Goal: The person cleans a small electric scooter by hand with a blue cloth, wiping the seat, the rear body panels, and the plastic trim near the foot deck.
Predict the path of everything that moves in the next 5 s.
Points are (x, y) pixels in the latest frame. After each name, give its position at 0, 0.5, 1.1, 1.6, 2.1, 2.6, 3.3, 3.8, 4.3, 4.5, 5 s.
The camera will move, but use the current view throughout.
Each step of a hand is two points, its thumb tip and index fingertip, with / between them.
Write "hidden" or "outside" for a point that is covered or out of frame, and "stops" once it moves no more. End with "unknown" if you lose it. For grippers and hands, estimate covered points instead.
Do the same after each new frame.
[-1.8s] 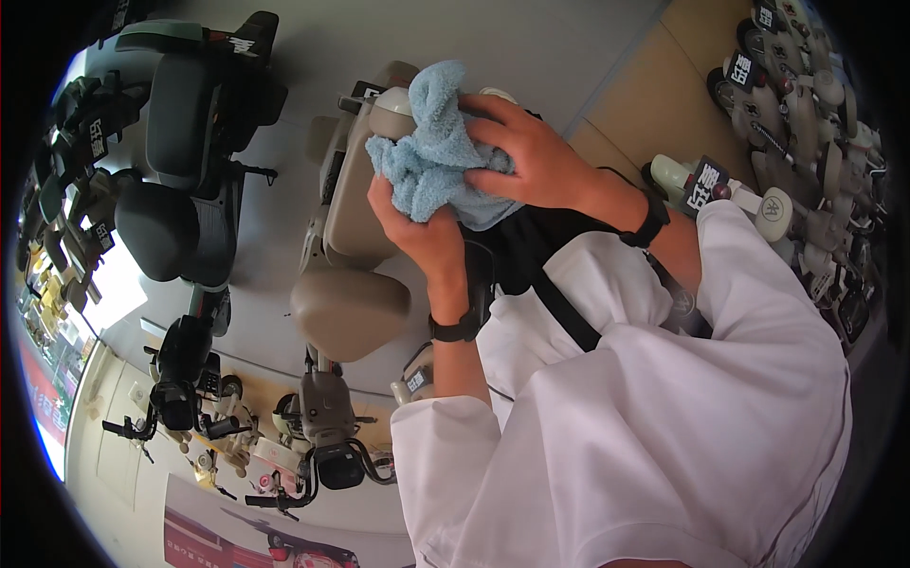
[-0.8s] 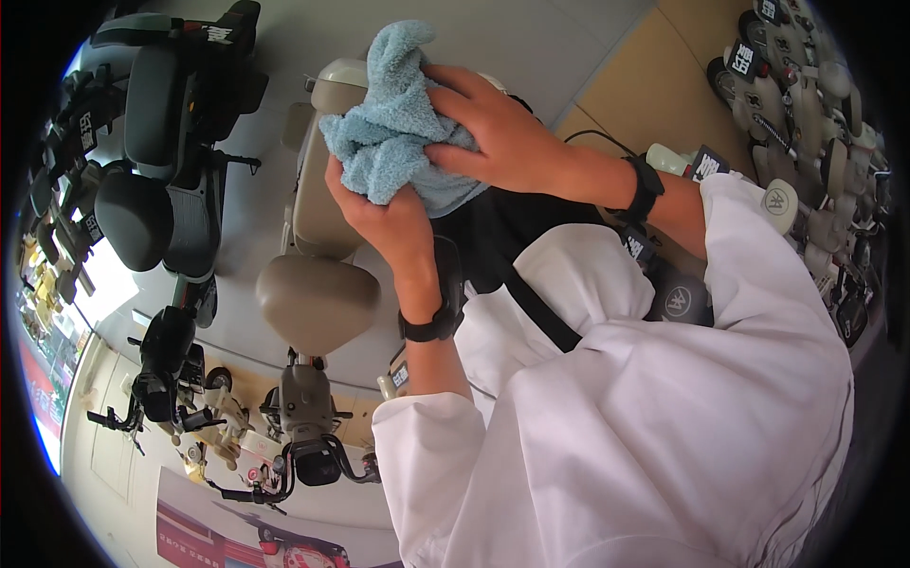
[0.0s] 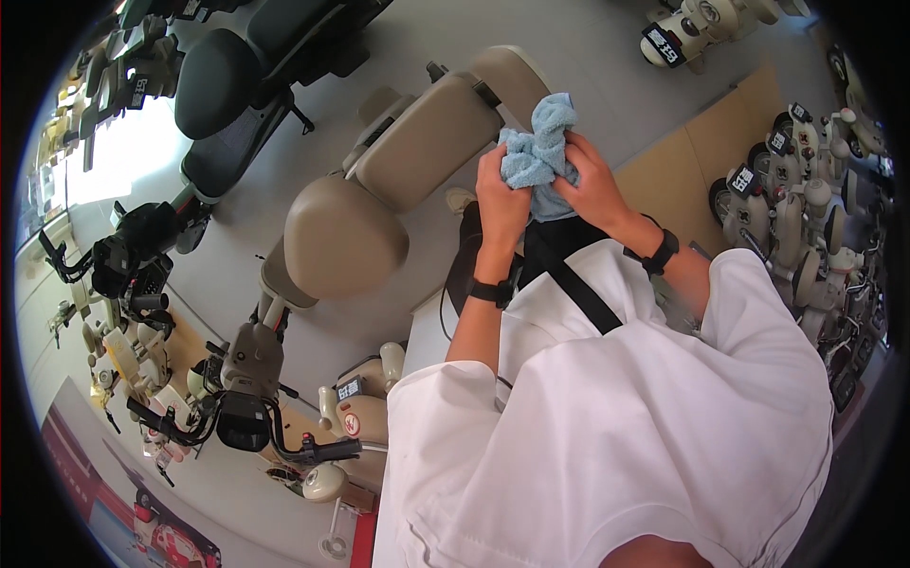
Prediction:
light blue cloth: (540, 156) (477, 154) (447, 146) (437, 131) (433, 142) (441, 141) (448, 141) (451, 133) (424, 161) (431, 151) (444, 135)
left hand: (529, 168)/(509, 143) (470, 170)/(440, 143) (438, 157)/(421, 131) (438, 140)/(407, 127) (434, 154)/(401, 147) (430, 153)/(411, 148) (440, 149)/(419, 140) (448, 140)/(421, 130) (426, 177)/(400, 175) (435, 161)/(408, 159) (447, 147)/(422, 143)
right hand: (554, 174)/(553, 139) (500, 174)/(493, 135) (468, 161)/(462, 132) (454, 147)/(452, 122) (453, 160)/(450, 138) (460, 165)/(452, 140) (472, 168)/(459, 141) (467, 152)/(458, 126) (445, 173)/(430, 155) (459, 158)/(443, 141) (470, 145)/(454, 127)

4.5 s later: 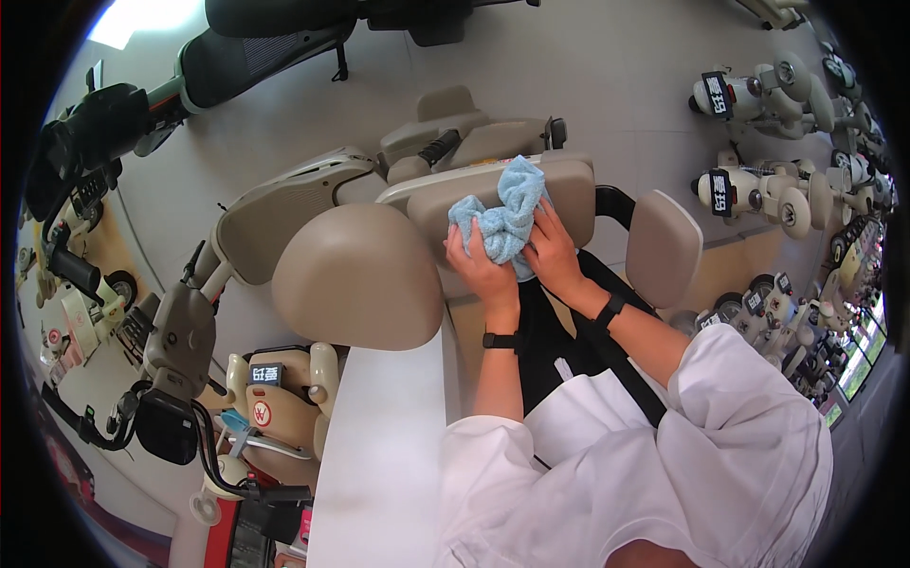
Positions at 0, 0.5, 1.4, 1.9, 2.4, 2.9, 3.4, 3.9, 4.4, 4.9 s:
light blue cloth: (502, 217) (526, 209) (542, 228) (669, 241) (629, 254) (618, 288) (464, 311) (500, 272) (515, 211) (508, 221)
left hand: (499, 231)/(476, 216) (522, 225)/(502, 208) (534, 241)/(512, 220) (650, 254)/(644, 220) (617, 271)/(604, 248) (596, 298)/(595, 263) (452, 324)/(426, 300) (491, 284)/(472, 254) (508, 217)/(492, 198) (489, 230)/(475, 219)
right hand: (524, 239)/(519, 214) (543, 233)/(540, 207) (563, 249)/(561, 219) (682, 275)/(697, 235) (635, 273)/(645, 240) (619, 311)/(631, 280) (489, 332)/(490, 299) (520, 293)/(524, 259) (535, 234)/(538, 206) (527, 253)/(530, 225)

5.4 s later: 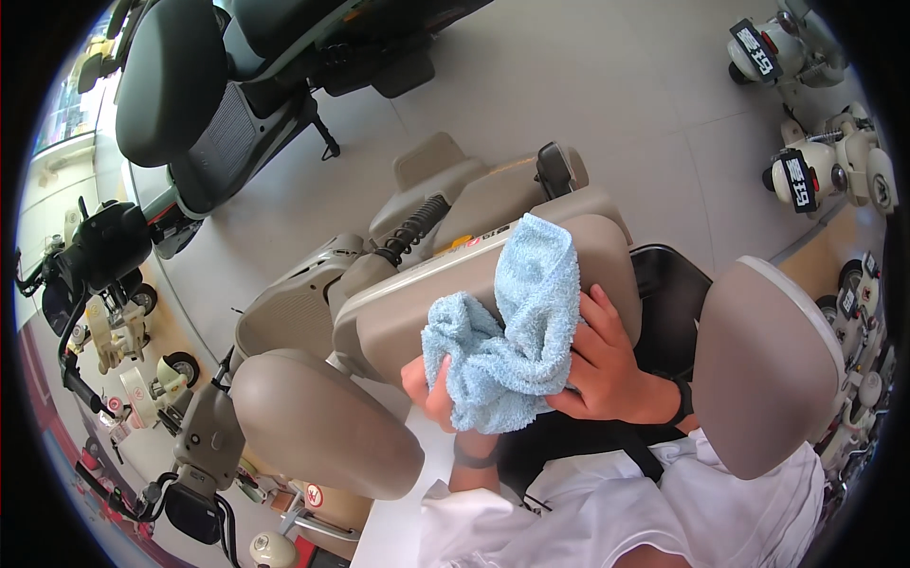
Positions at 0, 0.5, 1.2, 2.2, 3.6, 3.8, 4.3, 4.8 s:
light blue cloth: (506, 337) (521, 339) (516, 323) (499, 341) (507, 350) (506, 349) (502, 356) (496, 364)
left hand: (488, 349)/(450, 342) (466, 363)/(468, 352) (511, 346)/(454, 337) (505, 351)/(452, 348) (512, 371)/(444, 363) (490, 362)/(443, 356) (479, 374)/(438, 374) (480, 375)/(438, 375)
right hand: (544, 380)/(539, 345) (545, 394)/(549, 356) (543, 382)/(537, 315) (525, 375)/(525, 335) (545, 378)/(537, 334) (546, 387)/(536, 341) (537, 405)/(540, 359) (534, 408)/(536, 364)

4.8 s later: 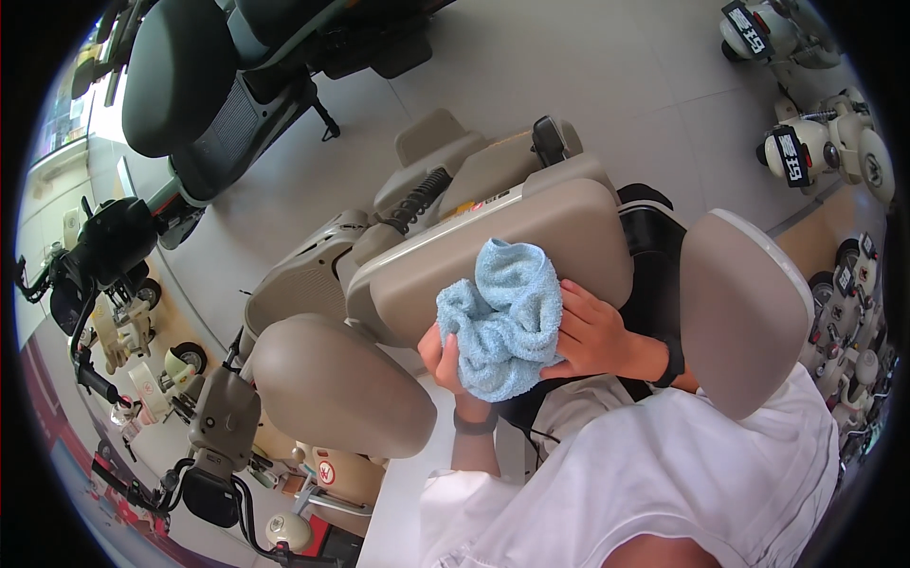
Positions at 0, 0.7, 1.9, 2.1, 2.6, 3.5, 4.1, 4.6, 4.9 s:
light blue cloth: (500, 322) (509, 322) (518, 315) (519, 310) (513, 289) (731, 347) (689, 325) (653, 412) (637, 441)
left hand: (486, 333)/(448, 334) (505, 329)/(462, 330) (486, 318)/(476, 316) (495, 312)/(480, 308) (513, 316)/(477, 287) (695, 378)/(694, 326) (670, 361)/(659, 330) (629, 415)/(603, 381) (600, 437)/(561, 408)
right hand: (537, 365)/(538, 321) (535, 363)/(534, 318) (538, 363)/(542, 312) (540, 356)/(544, 303) (545, 333)/(540, 284) (733, 411)/(775, 329) (676, 401)/(723, 323) (645, 481)/(695, 426) (642, 513)/(700, 466)

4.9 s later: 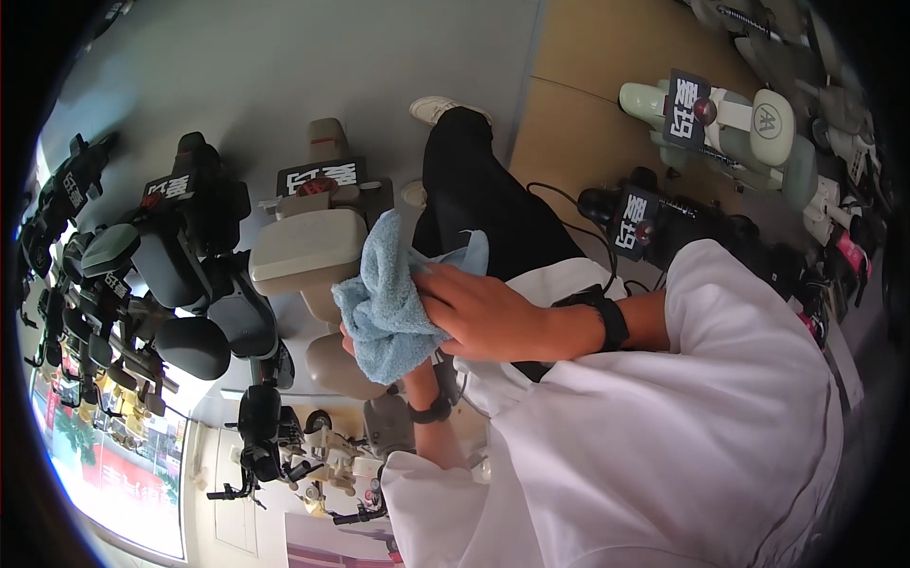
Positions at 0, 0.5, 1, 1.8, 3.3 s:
light blue cloth: (394, 301) (437, 338) (448, 339) (300, 277) (431, 308)
left hand: (404, 303)/(355, 315) (450, 322)/(404, 313) (453, 324)/(409, 310) (327, 282)/(295, 300) (452, 313)/(408, 300)
right hand: (444, 338)/(411, 300) (488, 375)/(473, 349) (505, 378)/(492, 352) (353, 294)/(304, 274) (468, 325)/(423, 295)

